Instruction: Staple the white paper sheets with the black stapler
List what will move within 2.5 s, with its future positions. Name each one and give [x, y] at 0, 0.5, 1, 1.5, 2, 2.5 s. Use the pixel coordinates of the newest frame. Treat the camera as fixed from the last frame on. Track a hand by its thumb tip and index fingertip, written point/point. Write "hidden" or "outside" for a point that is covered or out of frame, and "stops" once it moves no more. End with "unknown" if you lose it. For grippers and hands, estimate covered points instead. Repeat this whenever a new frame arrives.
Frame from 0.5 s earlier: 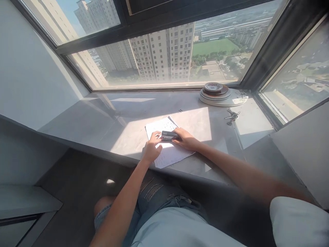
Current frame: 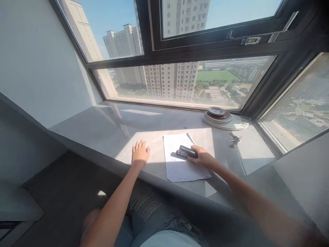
white paper sheets: [184, 159] [193, 157] [172, 152] [160, 155] [182, 157] [184, 158]
left hand: [147, 147]/[146, 142] [147, 147]/[146, 142] [141, 149]/[140, 145] [135, 152]/[136, 147] stops
right hand: [189, 157]/[190, 153] [187, 138]/[187, 132] [165, 135]/[166, 129] [154, 141]/[152, 135] [174, 141]/[170, 136] [176, 142]/[173, 136]

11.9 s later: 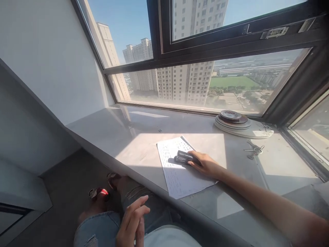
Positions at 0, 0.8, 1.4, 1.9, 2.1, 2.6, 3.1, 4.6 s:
black stapler: [188, 158] [182, 159] [185, 157] [185, 159] [185, 158] [185, 154] [185, 155] [178, 155]
right hand: [189, 162]/[185, 158] [199, 149]/[197, 150] [188, 162]/[186, 155] [191, 155]/[189, 161] [193, 147]/[189, 154] [188, 157]/[187, 152] [191, 147]/[187, 150] [187, 161]/[179, 159]

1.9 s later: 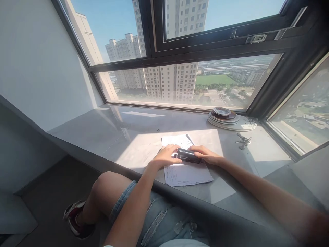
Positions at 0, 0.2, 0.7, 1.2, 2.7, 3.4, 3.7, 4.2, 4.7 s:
black stapler: [188, 156] [188, 155] [187, 150] [188, 151] [181, 152] [187, 149] stops
left hand: [181, 161]/[181, 152] [180, 158]/[178, 156] [177, 156]/[176, 151] [177, 161]/[176, 148] [168, 150]/[174, 145] [180, 152]/[182, 155] [187, 158]/[187, 164] [177, 142]/[179, 141] [155, 134]/[160, 128]
right hand: [194, 151]/[191, 157] [195, 143]/[191, 151] [190, 153]/[188, 148] [193, 144]/[188, 147] [190, 157]/[182, 156] [187, 150]/[186, 144] [187, 159]/[183, 159] [195, 144]/[191, 142] [204, 137]/[201, 135]

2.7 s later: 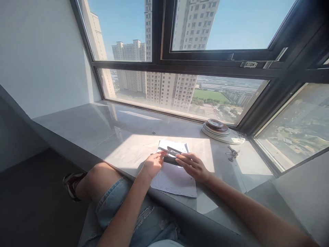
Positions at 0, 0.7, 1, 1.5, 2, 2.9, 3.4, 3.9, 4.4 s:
black stapler: [174, 157] [181, 154] [178, 152] [180, 154] [179, 154] [179, 154] [179, 152] stops
small strip of staples: [154, 133] [154, 133] [154, 133] [154, 133] [154, 132] [160, 136] [165, 147] stops
left hand: [161, 153]/[168, 149] [173, 157]/[175, 160] [179, 163]/[179, 170] [171, 147]/[173, 146] [150, 136]/[155, 131] [160, 138]/[160, 137] [163, 146]/[169, 147] [166, 146]/[168, 143] [166, 148]/[168, 148]
right hand: [182, 163]/[175, 161] [180, 155]/[180, 149] [180, 164]/[176, 164] [188, 150]/[184, 148] [197, 145]/[194, 143] [194, 143]/[190, 144] [181, 159]/[176, 145] stops

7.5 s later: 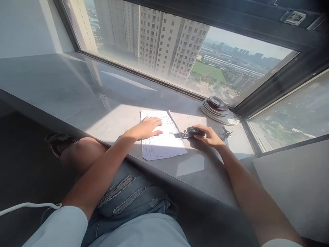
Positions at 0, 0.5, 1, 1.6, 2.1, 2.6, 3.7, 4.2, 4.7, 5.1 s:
black stapler: [194, 133] [188, 135] [186, 135] [184, 136] [183, 136] [190, 134] [184, 134] [196, 139] stops
white paper sheets: [161, 135] [161, 135] [161, 135] [161, 135] [161, 135] [161, 135] [178, 147] [189, 150] [161, 137] [142, 135]
left hand: [162, 132]/[163, 128] [175, 156]/[179, 151] [175, 156]/[182, 148] [174, 154]/[180, 149] [174, 154]/[178, 149] [173, 152]/[177, 140] [133, 124]/[133, 119] [130, 124]/[133, 119] unknown
right hand: [195, 136]/[191, 129] [187, 126]/[182, 131] [184, 125]/[180, 132] [181, 130]/[182, 134] [181, 130]/[181, 134] [189, 129]/[189, 131] [181, 136]/[184, 136] [189, 123]/[189, 117] [161, 114]/[160, 111] [141, 111]/[143, 102]

